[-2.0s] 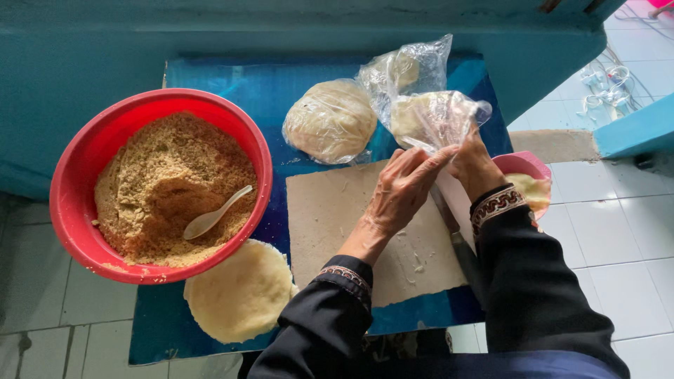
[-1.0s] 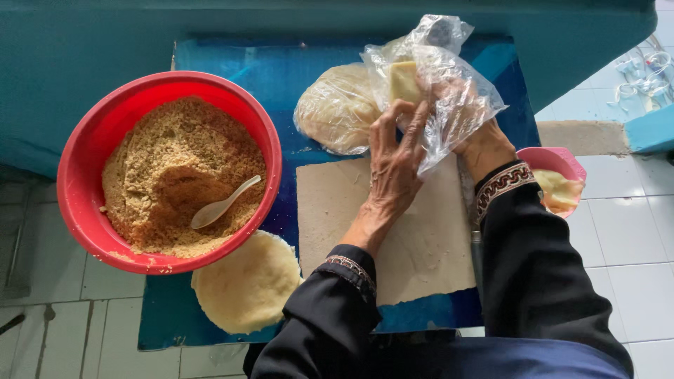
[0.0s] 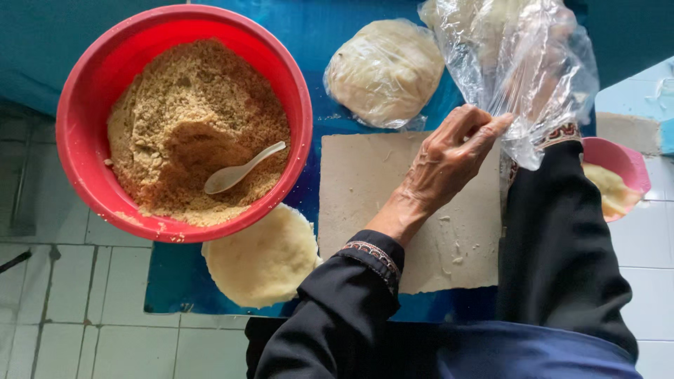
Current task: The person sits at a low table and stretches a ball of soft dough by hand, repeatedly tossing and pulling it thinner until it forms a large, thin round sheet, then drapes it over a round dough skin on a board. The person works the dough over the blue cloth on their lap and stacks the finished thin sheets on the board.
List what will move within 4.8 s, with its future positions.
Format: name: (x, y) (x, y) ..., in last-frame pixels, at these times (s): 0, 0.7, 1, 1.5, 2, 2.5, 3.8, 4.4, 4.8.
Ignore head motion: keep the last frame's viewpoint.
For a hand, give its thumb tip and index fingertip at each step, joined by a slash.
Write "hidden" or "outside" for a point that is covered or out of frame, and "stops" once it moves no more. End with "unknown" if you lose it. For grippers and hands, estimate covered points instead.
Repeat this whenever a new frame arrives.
clear plastic bag: (516, 68) (514, 52) (509, 56) (517, 137) stops
folded bundle of dough skins: (495, 26) (486, 11) (486, 11) hidden hidden hidden hidden hidden hidden
stack of round dough skins: (261, 256) (261, 256) (261, 256) (261, 256) (265, 242) (278, 264) (381, 259) (375, 258) (375, 260)
left hand: (489, 137)/(512, 116) (462, 128)/(476, 105) (447, 118)/(462, 89) (445, 135)/(461, 84) (253, 244)/(204, 230) (284, 256)/(247, 241) (370, 291)/(357, 269) (374, 298)/(359, 279) (351, 281)/(346, 271)
right hand: (502, 53)/(507, 29) (496, 41)/(500, 31) (510, 130)/(504, 111) (500, 267)/(514, 233) (501, 245)/(506, 219) (499, 285)/(513, 270) (402, 287)/(390, 281) (388, 291)/(378, 286) (375, 303)/(370, 293)

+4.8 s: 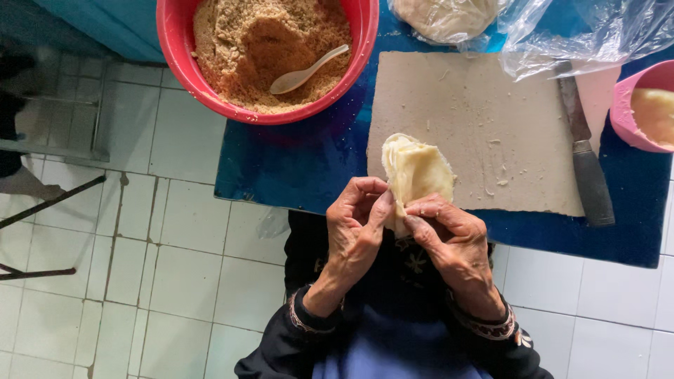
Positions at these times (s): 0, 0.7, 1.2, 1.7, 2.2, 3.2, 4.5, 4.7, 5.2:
stack of round dough skins: (417, 177) (420, 176) (414, 179) (416, 179) (410, 190) (407, 197) (316, 224) (319, 222) (329, 214)
thin round dough skin: hidden hidden hidden hidden hidden hidden (468, 124) (463, 138) (462, 137)
left hand: (392, 197)/(387, 189) (405, 210)/(398, 203) (390, 205)/(389, 203) (397, 206)/(394, 199) (393, 207)/(389, 196) (404, 201)/(395, 183) (299, 205)/(308, 187) (305, 203)/(316, 186) (315, 198)/(327, 181)
right hand: (411, 221)/(408, 212) (416, 211)/(415, 205) (412, 213)/(406, 208) (416, 213)/(414, 204) (432, 200)/(427, 193) (428, 205)/(421, 193) (451, 155)/(448, 143) (454, 173)/(449, 161) (434, 157)/(444, 132)

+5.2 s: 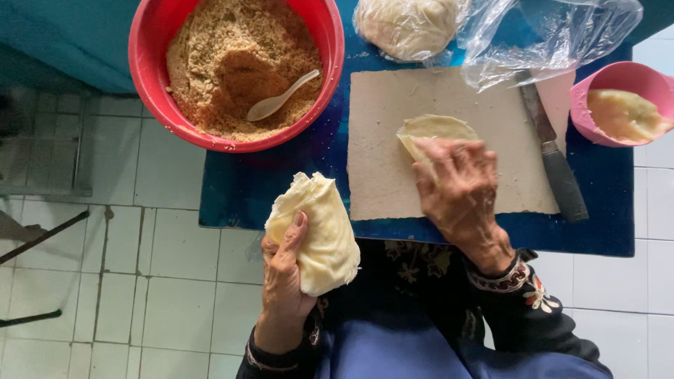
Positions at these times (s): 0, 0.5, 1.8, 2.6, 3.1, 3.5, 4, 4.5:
stack of round dough skins: (315, 234) (327, 223) (363, 202) (363, 204) (367, 210) (375, 213) (370, 216) (370, 221)
thin round dough skin: (437, 147) (437, 162) stops
left hand: (300, 219)/(311, 200) (302, 206)/(322, 185) (358, 217)/(353, 186) (367, 226)/(350, 190) (359, 222)/(350, 204) (366, 223)/(355, 216) (364, 213)/(353, 203) (374, 217)/(362, 202)
right hand: (413, 168)/(420, 143) (388, 197)/(390, 181) (383, 230)/(376, 223) (402, 207)/(393, 199) (374, 222)/(381, 203) (393, 216)/(393, 205) (402, 220)/(396, 201) (403, 213)/(395, 202)

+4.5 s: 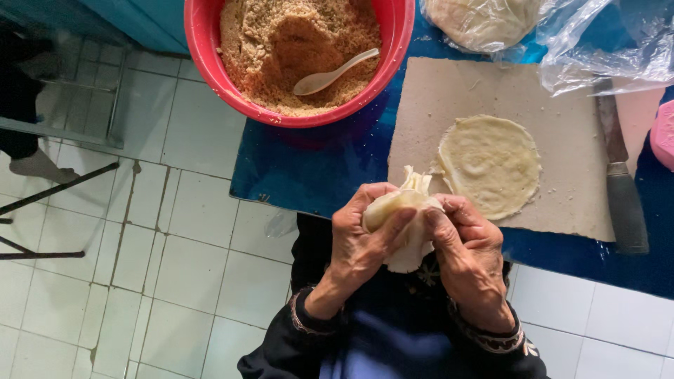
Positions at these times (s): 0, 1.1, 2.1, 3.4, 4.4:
stack of round dough skins: (402, 217) (393, 220) (338, 175) (343, 177) (387, 173)
thin round dough skin: hidden (426, 232) (597, 184) (486, 163) (486, 163)
left hand: (408, 214)/(396, 196) (396, 203)/(389, 193) (308, 151)/(308, 144) (323, 157)/(318, 148) (369, 192)/(376, 162)
right hand: (439, 214)/(431, 202) (437, 216)/(435, 206) (658, 152)/(635, 150) (494, 203)/(508, 185) (371, 223)/(393, 189)

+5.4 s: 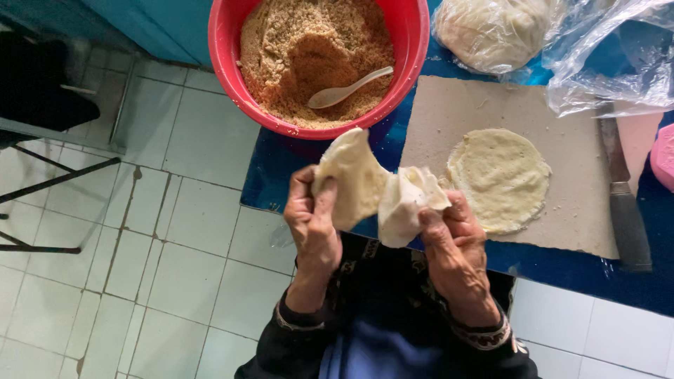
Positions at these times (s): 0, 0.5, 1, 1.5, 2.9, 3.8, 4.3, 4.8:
stack of round dough skins: (351, 179) (349, 178) (349, 180) (350, 182) (375, 217) (386, 215) (392, 228) (384, 221)
thin round dough skin: (411, 205) (574, 178) (498, 171) (486, 179) (498, 180) stops
left hand: (333, 183)/(330, 172) (318, 169)/(313, 161) (319, 173)/(314, 165) (323, 172)/(318, 164) (370, 257)/(367, 245) (388, 251)/(385, 244) (387, 252)/(378, 238) (386, 250)/(376, 236)
right hand: (424, 213)/(421, 192) (612, 165)/(614, 152) (480, 191)/(478, 178) (484, 162)/(482, 141) (385, 236)/(388, 206) (393, 255)/(406, 231) (414, 240)/(407, 232) (399, 253)/(396, 243)

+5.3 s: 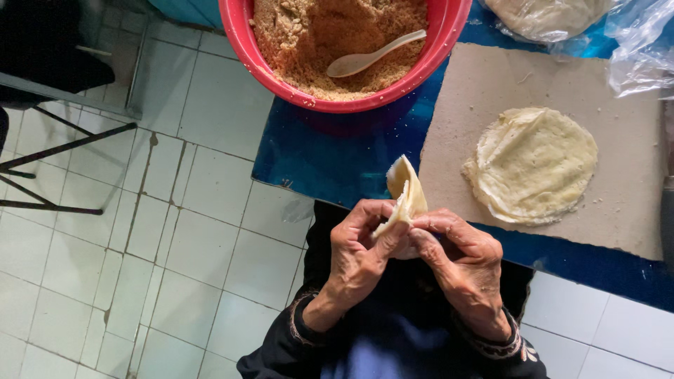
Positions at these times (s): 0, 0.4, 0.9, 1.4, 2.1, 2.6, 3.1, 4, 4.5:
stack of round dough skins: (404, 204) (406, 202) (405, 204) (407, 203) (408, 206) (410, 213) (426, 218) (416, 221) (404, 220)
left hand: (401, 229)/(398, 213) (393, 223)/(394, 211) (403, 232)/(403, 217) (399, 227)/(400, 213) (395, 226)/(396, 219) (414, 239)/(403, 227) (424, 245)/(418, 239) (407, 236)/(394, 226) (407, 256)/(391, 225)
right hand: (416, 235)/(413, 225) (407, 236)/(410, 224) (415, 237)/(412, 229) (411, 237)/(412, 229) (432, 239)/(429, 218) (425, 248)/(428, 239) (443, 246)/(445, 237) (412, 257)/(415, 242) (423, 238)/(417, 225)

